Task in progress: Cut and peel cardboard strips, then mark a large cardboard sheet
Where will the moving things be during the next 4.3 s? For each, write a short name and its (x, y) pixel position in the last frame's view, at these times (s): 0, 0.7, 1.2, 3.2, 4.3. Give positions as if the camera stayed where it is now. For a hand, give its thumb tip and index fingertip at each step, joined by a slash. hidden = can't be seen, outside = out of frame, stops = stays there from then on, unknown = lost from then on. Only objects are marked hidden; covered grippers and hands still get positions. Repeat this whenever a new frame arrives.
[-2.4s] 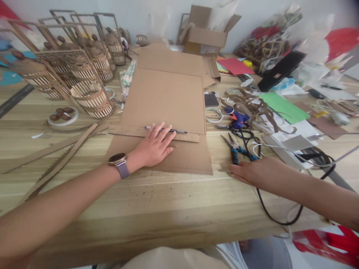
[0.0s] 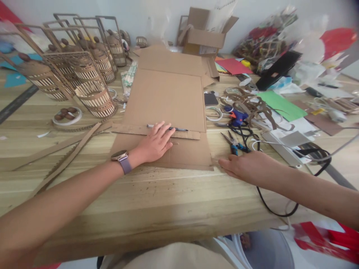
yellow and black utility knife: (222, 168) (206, 165) (167, 158) hidden (185, 150)
left hand: (172, 143)/(175, 130) (160, 137)/(165, 125) (161, 145)/(162, 130) (160, 147)/(167, 140) (160, 146)/(168, 139)
right hand: (230, 165)/(229, 166) (209, 164)/(198, 157) (171, 160)/(172, 156) (171, 153)/(164, 159) (184, 152)/(175, 150)

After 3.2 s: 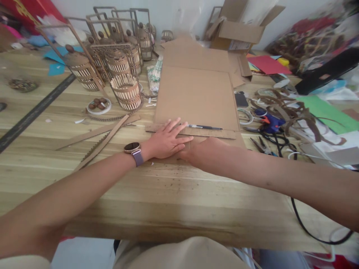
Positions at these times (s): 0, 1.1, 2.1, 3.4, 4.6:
yellow and black utility knife: hidden (211, 152) hidden (175, 163) hidden
right hand: (197, 154)/(187, 158) (211, 154)/(199, 151) (189, 153)/(182, 156) (180, 161)/(179, 160) (176, 158)/(174, 157)

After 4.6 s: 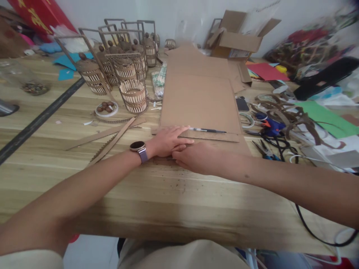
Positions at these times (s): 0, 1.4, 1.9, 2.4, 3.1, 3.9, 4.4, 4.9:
right hand: (181, 159)/(179, 159) (180, 158)/(178, 162) (183, 157)/(175, 161) (203, 161)/(191, 163) (173, 159)/(172, 160) (176, 155)/(169, 160) (183, 156)/(177, 159) unknown

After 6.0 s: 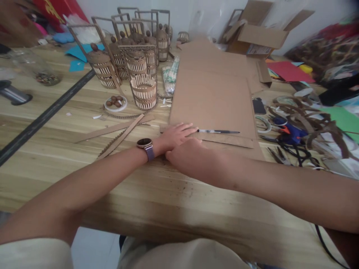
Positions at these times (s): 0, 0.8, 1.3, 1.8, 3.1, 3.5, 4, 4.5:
yellow and black utility knife: hidden (205, 167) (259, 180) (253, 210) (253, 210) (253, 210) (233, 203) (231, 185)
left hand: (191, 148)/(198, 142) (192, 144)/(198, 141) (192, 142)/(199, 141) (171, 144)/(171, 130) (176, 162)/(169, 147) (174, 160)/(171, 149) (163, 159)/(160, 147) (160, 175)/(162, 162)

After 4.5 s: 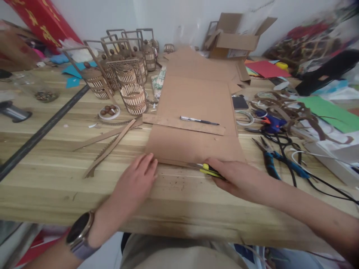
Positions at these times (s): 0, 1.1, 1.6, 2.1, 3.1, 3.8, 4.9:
yellow and black utility knife: (209, 170) (160, 155) (184, 158) (202, 162) (255, 171) (293, 180) (152, 155)
left hand: (153, 172)/(154, 161) (157, 175)/(159, 162) (155, 174)/(157, 162) (177, 180)/(179, 165) (176, 176)/(178, 164) (177, 175)/(178, 163) (155, 175)/(154, 163)
right hand: (212, 176)/(206, 173) (183, 158)/(177, 161) (207, 158)/(196, 162) (220, 157)/(208, 162) (267, 169)/(242, 167) (288, 168)/(285, 173) (158, 158)/(160, 156)

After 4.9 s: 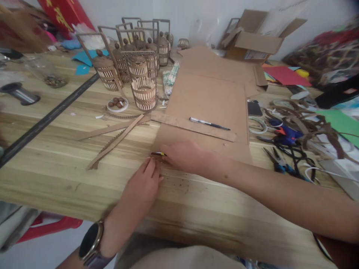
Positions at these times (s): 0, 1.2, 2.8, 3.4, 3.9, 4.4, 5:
yellow and black utility knife: (160, 155) (155, 153) (211, 168) (248, 180) hidden hidden (265, 157)
left hand: (159, 174)/(159, 162) (157, 173)/(160, 162) (153, 169)/(159, 159) (153, 168)/(158, 158) (155, 168)/(158, 158) (160, 161)/(159, 160) (164, 152)/(161, 142)
right hand: (164, 158)/(165, 155) (173, 158)/(168, 158) (229, 169)/(214, 171) (264, 180)/(244, 180) unknown

